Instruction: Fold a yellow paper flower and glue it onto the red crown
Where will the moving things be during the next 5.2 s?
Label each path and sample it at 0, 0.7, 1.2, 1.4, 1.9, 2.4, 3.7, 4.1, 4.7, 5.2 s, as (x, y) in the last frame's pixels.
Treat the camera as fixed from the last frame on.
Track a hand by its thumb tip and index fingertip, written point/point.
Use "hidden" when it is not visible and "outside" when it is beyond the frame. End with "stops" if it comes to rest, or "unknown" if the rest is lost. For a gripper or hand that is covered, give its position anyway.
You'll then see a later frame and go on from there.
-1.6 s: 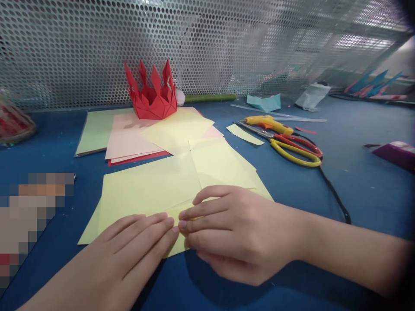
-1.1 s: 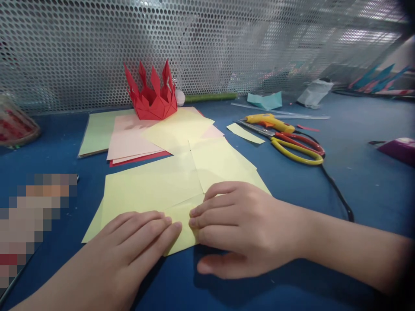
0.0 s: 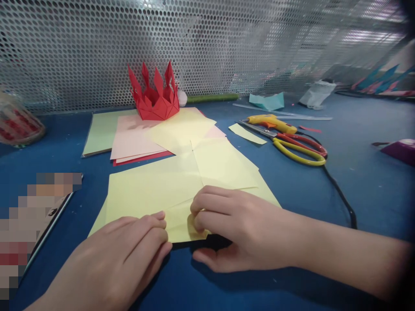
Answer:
left hand: (162, 245)/(167, 237) (157, 235)/(168, 247) (165, 228)/(153, 249) (163, 226)/(154, 247) (164, 227)/(154, 245) (162, 228)/(153, 245) (145, 260)/(176, 253) unknown
right hand: (194, 246)/(200, 238) (195, 237)/(201, 248) (195, 233)/(206, 241) (194, 228)/(205, 237) (194, 228)/(206, 237) (203, 229)/(200, 229) (210, 227)/(197, 251) (213, 220)/(204, 237) (183, 229)/(174, 214) (193, 217)/(180, 223)

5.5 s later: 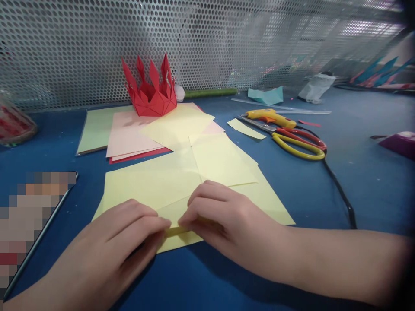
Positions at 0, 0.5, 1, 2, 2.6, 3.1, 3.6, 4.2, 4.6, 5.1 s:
folded yellow paper flower: (174, 232) (173, 233) (175, 233) (173, 232) (175, 231) (182, 230) (188, 228) stops
left hand: (159, 229)/(170, 227) (156, 235)/(169, 235) (157, 235)/(164, 240) (137, 274)/(169, 250) (154, 281)/(177, 254) (149, 273)/(179, 245) (148, 269)/(179, 248) (152, 279)/(181, 251) (150, 276)/(185, 247) (163, 279)/(195, 251)
right hand: (191, 215)/(183, 229) (193, 224)/(183, 235) (195, 227)/(190, 237) (186, 236)/(198, 244) (188, 230)/(206, 242) (198, 235)/(194, 241) (205, 217)/(207, 228) (208, 222)/(204, 233) (207, 219)/(230, 226) (198, 219)/(222, 228)

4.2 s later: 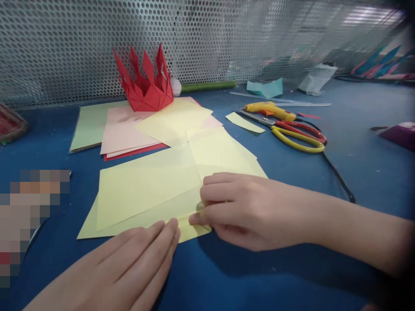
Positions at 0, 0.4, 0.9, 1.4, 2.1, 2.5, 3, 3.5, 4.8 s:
folded yellow paper flower: (185, 225) (189, 224) (188, 224) (181, 227) (179, 226) (168, 234) (174, 247) (172, 246) (174, 252)
left hand: (148, 278)/(178, 249) (146, 274)/(183, 244) (160, 277)/(192, 248) (156, 249)/(181, 241) (160, 237)/(181, 221) (164, 236)/(161, 212) (170, 236)/(154, 231) (164, 243)/(172, 245) (165, 241)/(178, 224)
right hand: (206, 219)/(202, 229) (204, 215)/(228, 221) (195, 215)/(220, 224) (191, 229)/(193, 223) (176, 242)/(189, 225) (173, 236)/(196, 260) (164, 266)/(175, 219) (167, 243)/(168, 207) (181, 240)/(177, 221)

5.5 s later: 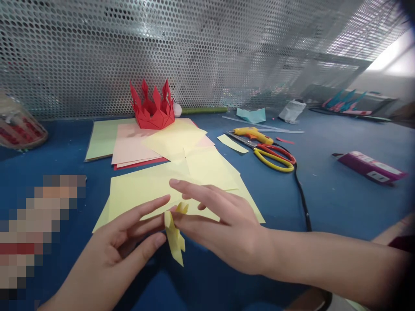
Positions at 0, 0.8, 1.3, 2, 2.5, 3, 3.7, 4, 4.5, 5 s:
folded yellow paper flower: (174, 236) (179, 225) (179, 224) (175, 225) (164, 219) (156, 233) (157, 243) (160, 249) (154, 253) (156, 250)
left hand: (172, 229)/(167, 201) (158, 265)/(166, 197) (160, 238)/(176, 204) (161, 277)/(157, 189) (162, 212)/(153, 182) (160, 203)/(149, 185) (162, 220)/(155, 194) (169, 229)/(165, 205) (168, 227)/(163, 204) (170, 230)/(168, 210)
right hand: (183, 217)/(176, 222) (187, 208)/(185, 215) (188, 208)/(183, 204) (181, 210)/(180, 212) (182, 222)/(165, 208) (173, 238)/(154, 226) (160, 243)/(176, 242) (156, 268)/(182, 252) (162, 248)/(177, 256) (160, 263)/(182, 259)

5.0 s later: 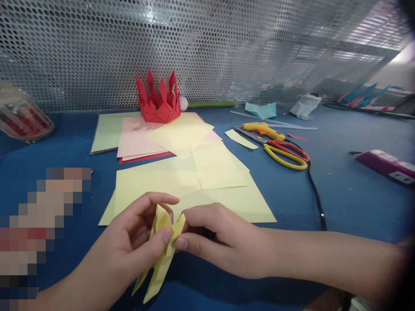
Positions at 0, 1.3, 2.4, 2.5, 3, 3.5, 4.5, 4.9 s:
folded yellow paper flower: (163, 245) (170, 236) (175, 244) (175, 247) (179, 255) (180, 246) (179, 242) (177, 246)
left hand: (178, 226)/(175, 205) (175, 226)/(166, 199) (175, 236)/(176, 234) (178, 237)/(177, 230) (182, 266)/(178, 242) (180, 239)/(181, 228) (180, 231)/(181, 237) (181, 240)/(169, 252)
right hand: (168, 259)/(190, 256) (174, 237)/(182, 241) (176, 239)/(201, 246) (177, 237)/(199, 242) (176, 245)/(207, 252) (184, 228)/(202, 241) (180, 229)/(196, 243) (179, 235)/(193, 250)

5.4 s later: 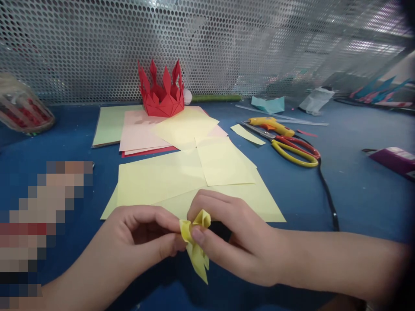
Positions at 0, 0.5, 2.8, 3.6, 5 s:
folded yellow paper flower: (195, 242) (190, 237) (183, 245) (183, 246) (187, 246)
left hand: (193, 242)/(192, 239) (187, 235)/(185, 217) (180, 224)/(170, 212) (180, 220)/(171, 199) (186, 232)/(163, 200)
right hand: (189, 230)/(197, 239) (191, 235)/(180, 221) (171, 243)/(187, 241) (168, 243)/(193, 238) (171, 242)/(194, 239)

